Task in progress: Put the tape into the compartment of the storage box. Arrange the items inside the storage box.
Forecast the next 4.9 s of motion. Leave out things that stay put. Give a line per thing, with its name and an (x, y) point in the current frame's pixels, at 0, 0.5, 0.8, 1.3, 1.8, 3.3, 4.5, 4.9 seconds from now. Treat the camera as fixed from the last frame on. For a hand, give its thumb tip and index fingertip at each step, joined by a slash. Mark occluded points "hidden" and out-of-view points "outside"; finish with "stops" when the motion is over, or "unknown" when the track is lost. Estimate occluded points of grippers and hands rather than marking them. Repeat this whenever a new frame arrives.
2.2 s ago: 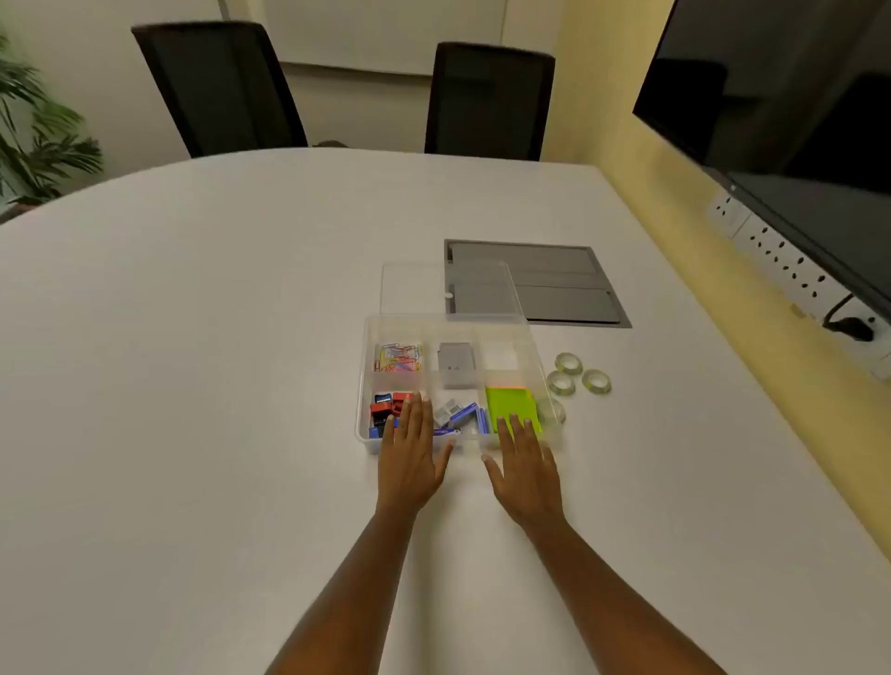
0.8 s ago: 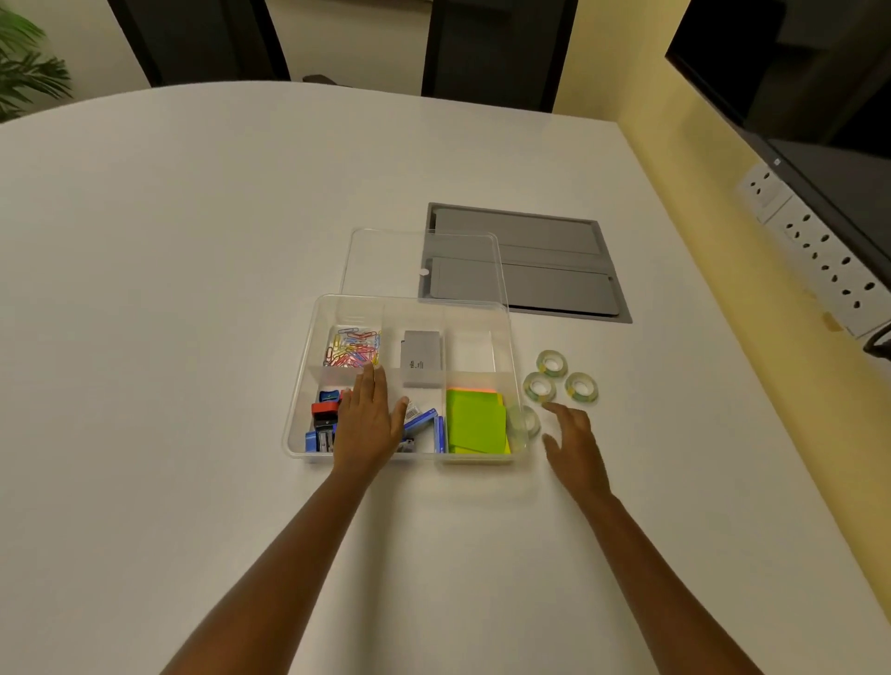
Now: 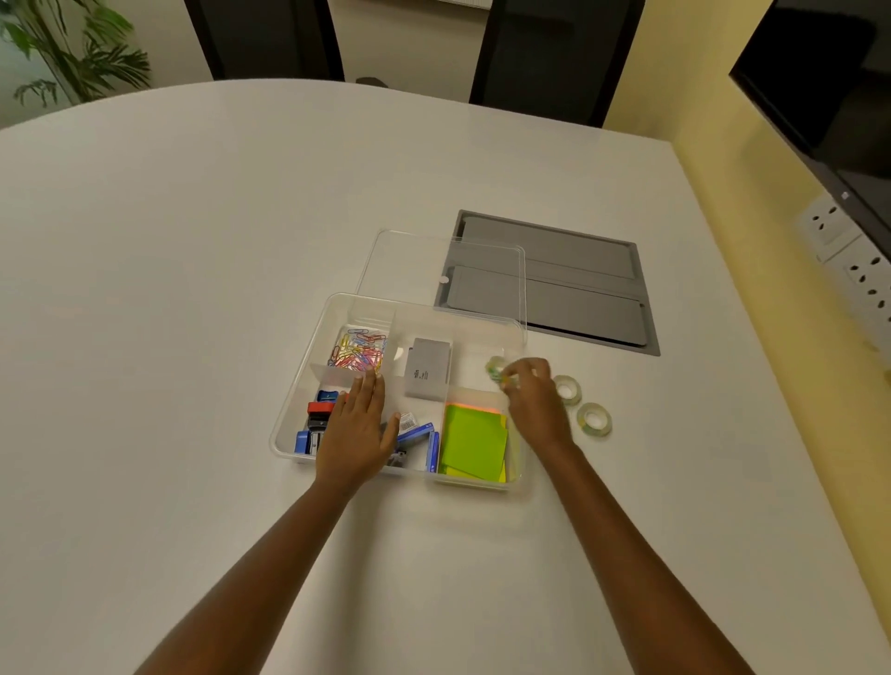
clear compartment storage box: (404, 390) (404, 390) (404, 390) (404, 390) (404, 390) (404, 390) (407, 391) (401, 414)
small clear tape roll: (498, 369) (460, 380) stops
small clear tape roll: (545, 413) (545, 413) (551, 422) (500, 375) (455, 394) stops
small clear tape roll: (594, 419) (594, 419) (594, 419) (594, 419) (593, 416) (473, 373) stops
small clear tape roll: (567, 390) (567, 390) (567, 390) (567, 390) (567, 390) (555, 406) (446, 368) (446, 368)
left hand: (396, 415)/(374, 371) (397, 417)/(378, 373) (397, 417)/(379, 374) (396, 413)/(385, 380) (397, 415)/(387, 384) (393, 413)/(391, 394) (395, 413)/(385, 378) (390, 449)/(380, 399)
right hand: (510, 383)/(509, 375) (550, 426)/(543, 406) (555, 438)/(559, 427) (508, 377)/(506, 369) (580, 443)/(594, 426) (553, 417)/(552, 401) (515, 405)/(510, 371) (518, 449)/(509, 402)

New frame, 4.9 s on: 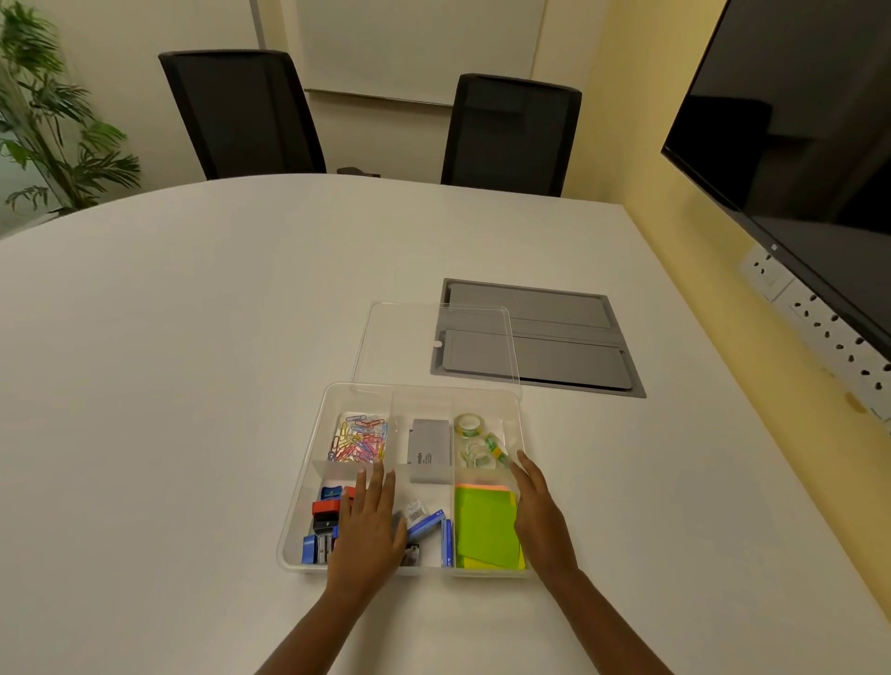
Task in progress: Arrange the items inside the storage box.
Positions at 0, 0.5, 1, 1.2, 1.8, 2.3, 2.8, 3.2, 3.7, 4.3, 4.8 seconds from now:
clear compartment storage box: (412, 479) (413, 502) (419, 502) stops
small clear tape roll: (496, 450) (496, 450) (467, 426) (453, 412) (448, 423) (433, 431) (433, 433) (441, 435) (445, 435) hidden hidden
small clear tape roll: (469, 425) (469, 425) (469, 425) (469, 425) (469, 425) (469, 425) (469, 425) (469, 425) (469, 425) (469, 452) (465, 448)
left hand: (406, 516)/(391, 466) (366, 484)/(355, 472) (344, 460)/(331, 447) (344, 466)/(331, 445) (341, 470)/(331, 441) (340, 474)/(332, 449) (343, 472)/(334, 448) (343, 472)/(332, 442) stops
right hand: (529, 503)/(514, 456) (519, 480)/(510, 464) (503, 498)/(502, 479) (510, 510)/(500, 477) (519, 484)/(496, 465) (510, 475)/(480, 454) (509, 478)/(486, 459) (511, 472)/(494, 461) (516, 492)/(500, 472) (511, 481)/(493, 472) (502, 463)/(492, 447)

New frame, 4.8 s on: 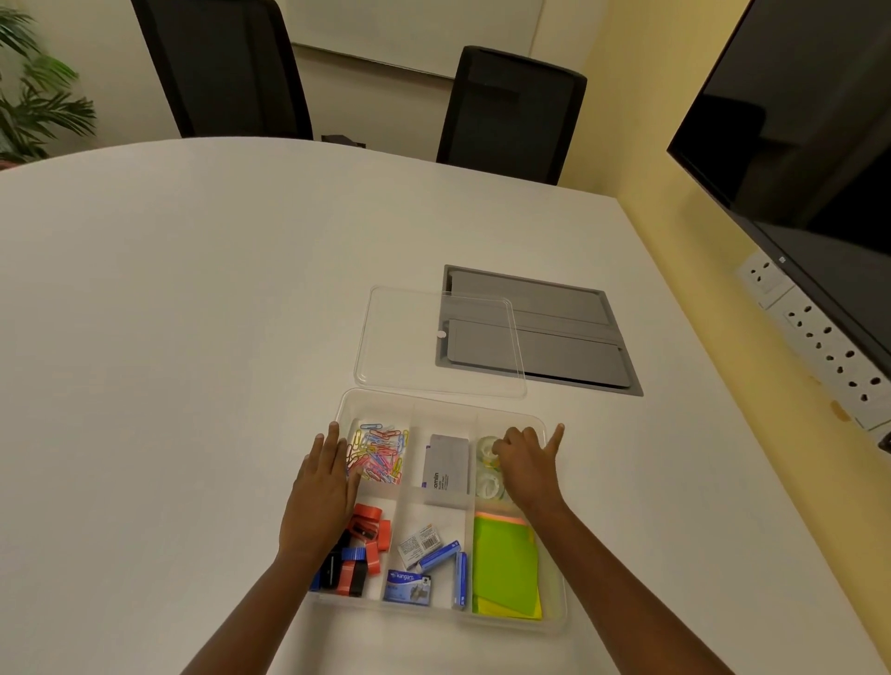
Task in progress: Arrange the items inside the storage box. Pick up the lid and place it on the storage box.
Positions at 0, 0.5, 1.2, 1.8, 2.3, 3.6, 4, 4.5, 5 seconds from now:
clear compartment storage box: (439, 507) (439, 507) (439, 507) (439, 507) (439, 507) (449, 475) stops
small clear tape roll: (489, 450) (505, 451) (506, 450) (507, 451) hidden (510, 421) stops
left hand: (359, 466)/(341, 430) (368, 460)/(341, 435) (359, 468)/(342, 433) (359, 468)/(345, 434) (365, 465)/(342, 436) (349, 459)/(345, 414) (356, 399)/(343, 380) (352, 344)/(355, 362) (354, 339)/(361, 355)
right hand: (515, 461)/(503, 444) (536, 518)/(522, 482) (494, 480)/(506, 458) (509, 481)/(503, 467) (520, 478)/(506, 465) (545, 457)/(544, 451) (538, 420)/(548, 412) (515, 370)/(515, 381) (532, 365)/(526, 362)

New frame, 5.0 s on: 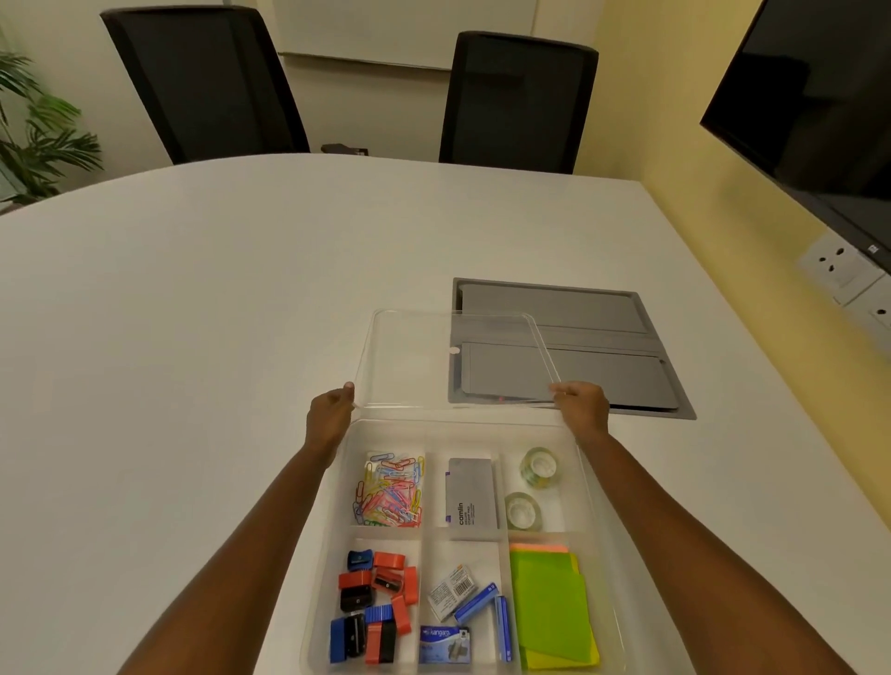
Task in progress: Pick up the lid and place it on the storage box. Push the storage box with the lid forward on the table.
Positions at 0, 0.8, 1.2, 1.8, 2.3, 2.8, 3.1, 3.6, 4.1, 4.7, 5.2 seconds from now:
clear plastic lid: (455, 359) (483, 397) (466, 408) (492, 416) (472, 488) (460, 551) (463, 553) (463, 567) (466, 572) (463, 576) (462, 580)
left hand: (350, 385)/(360, 401) (325, 410)/(327, 390) (275, 401)/(284, 382) (289, 436)/(289, 411) (318, 522)/(315, 506) (314, 564)/(321, 597) (318, 577)/(320, 565) (304, 600)/(319, 602) (317, 607)/(316, 587) (377, 624)/(334, 568) (373, 657)/(336, 553)
right hand: (560, 399)/(554, 394) (649, 395)/(664, 389) (697, 393)/(694, 373) (691, 455)/(685, 432) (625, 522)/(628, 502) (610, 568)/(602, 539) (620, 581)/(610, 547) (613, 623)/(605, 654) (617, 656)/(625, 628) outside/(569, 631) outside/(462, 644)

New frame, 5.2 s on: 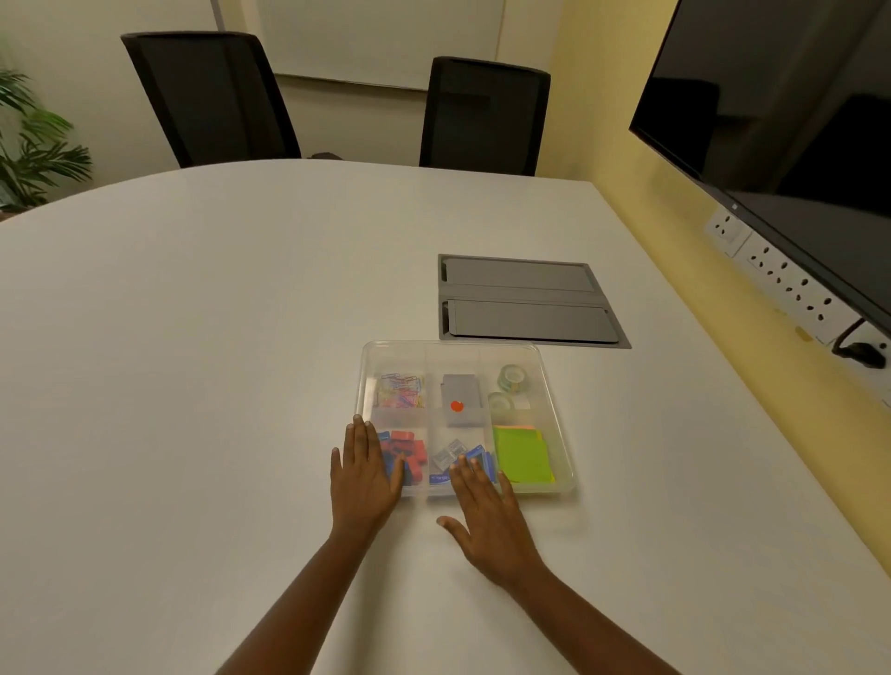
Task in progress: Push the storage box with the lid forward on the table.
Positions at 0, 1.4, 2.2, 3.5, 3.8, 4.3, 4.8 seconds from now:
clear compartment storage box: (461, 422) (461, 422) (461, 422) (458, 431) (458, 431) (458, 422) (455, 379)
clear plastic lid: (459, 415) (457, 416) (456, 415) (457, 423) (457, 422) (457, 412) (454, 372)
left hand: (404, 453)/(366, 422) (392, 358)/(372, 343) (390, 363)/(372, 344) (381, 373)/(365, 348) (369, 398)/(347, 384) (356, 416)/(365, 428) (362, 371)/(368, 382)
right hand: (447, 497)/(460, 479) (425, 358)/(435, 372) (461, 358)/(481, 340) (535, 403)/(548, 376) (547, 415)/(551, 404) (558, 426)/(551, 435) (545, 389)/(539, 399)

